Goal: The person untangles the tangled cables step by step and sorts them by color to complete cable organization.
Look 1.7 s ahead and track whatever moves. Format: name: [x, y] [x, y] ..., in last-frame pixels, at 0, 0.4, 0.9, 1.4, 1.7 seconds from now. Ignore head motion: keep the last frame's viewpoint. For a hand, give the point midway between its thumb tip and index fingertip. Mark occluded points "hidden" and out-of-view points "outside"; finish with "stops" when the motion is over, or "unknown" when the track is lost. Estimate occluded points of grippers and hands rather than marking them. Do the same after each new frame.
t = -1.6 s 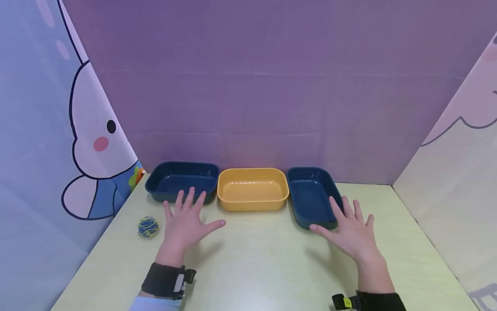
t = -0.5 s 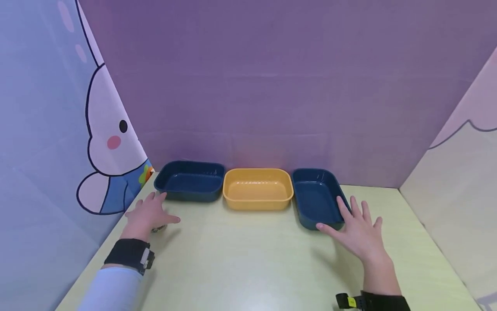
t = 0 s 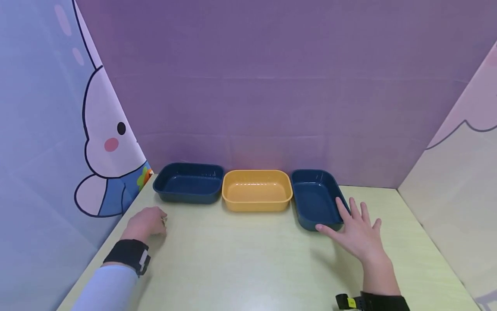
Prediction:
tangled ball of colored cables: [162, 223] [163, 221] [160, 210] [183, 198] [200, 196]
left hand: [168, 221] [166, 222] [168, 207] [194, 194] [207, 191]

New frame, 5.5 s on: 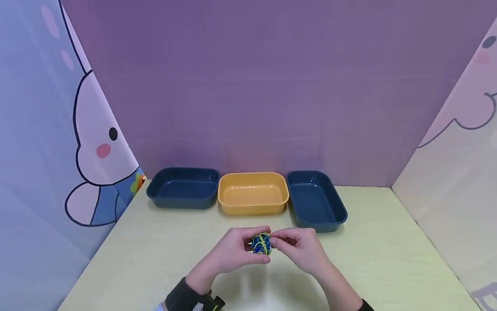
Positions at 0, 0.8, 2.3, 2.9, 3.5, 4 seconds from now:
tangled ball of colored cables: [261, 244] [260, 241] [247, 229] [243, 226] [207, 211] [214, 213]
thin green cable: hidden hidden [277, 225] [279, 223] [305, 199] [307, 199]
left hand: [267, 237] [266, 237] [253, 227] [247, 224] [215, 206] [220, 209]
right hand: [267, 235] [266, 237] [287, 222] [294, 219] [324, 207] [323, 206]

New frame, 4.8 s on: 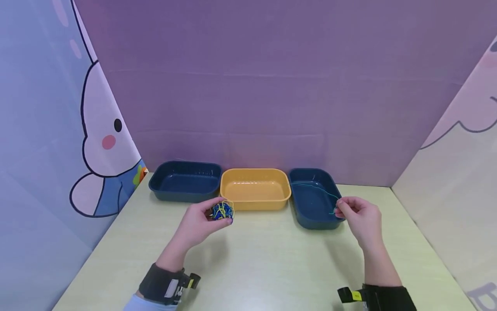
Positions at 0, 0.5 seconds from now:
thin green cable: [317, 187] [328, 182]

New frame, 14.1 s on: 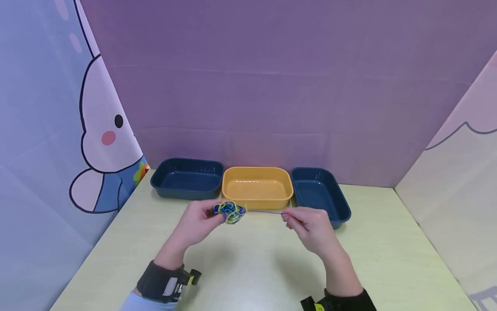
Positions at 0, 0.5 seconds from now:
tangled ball of colored cables: [230, 212] [214, 202]
thin blue cable: [272, 213] [295, 204]
left hand: [226, 205] [214, 196]
right hand: [279, 212] [302, 209]

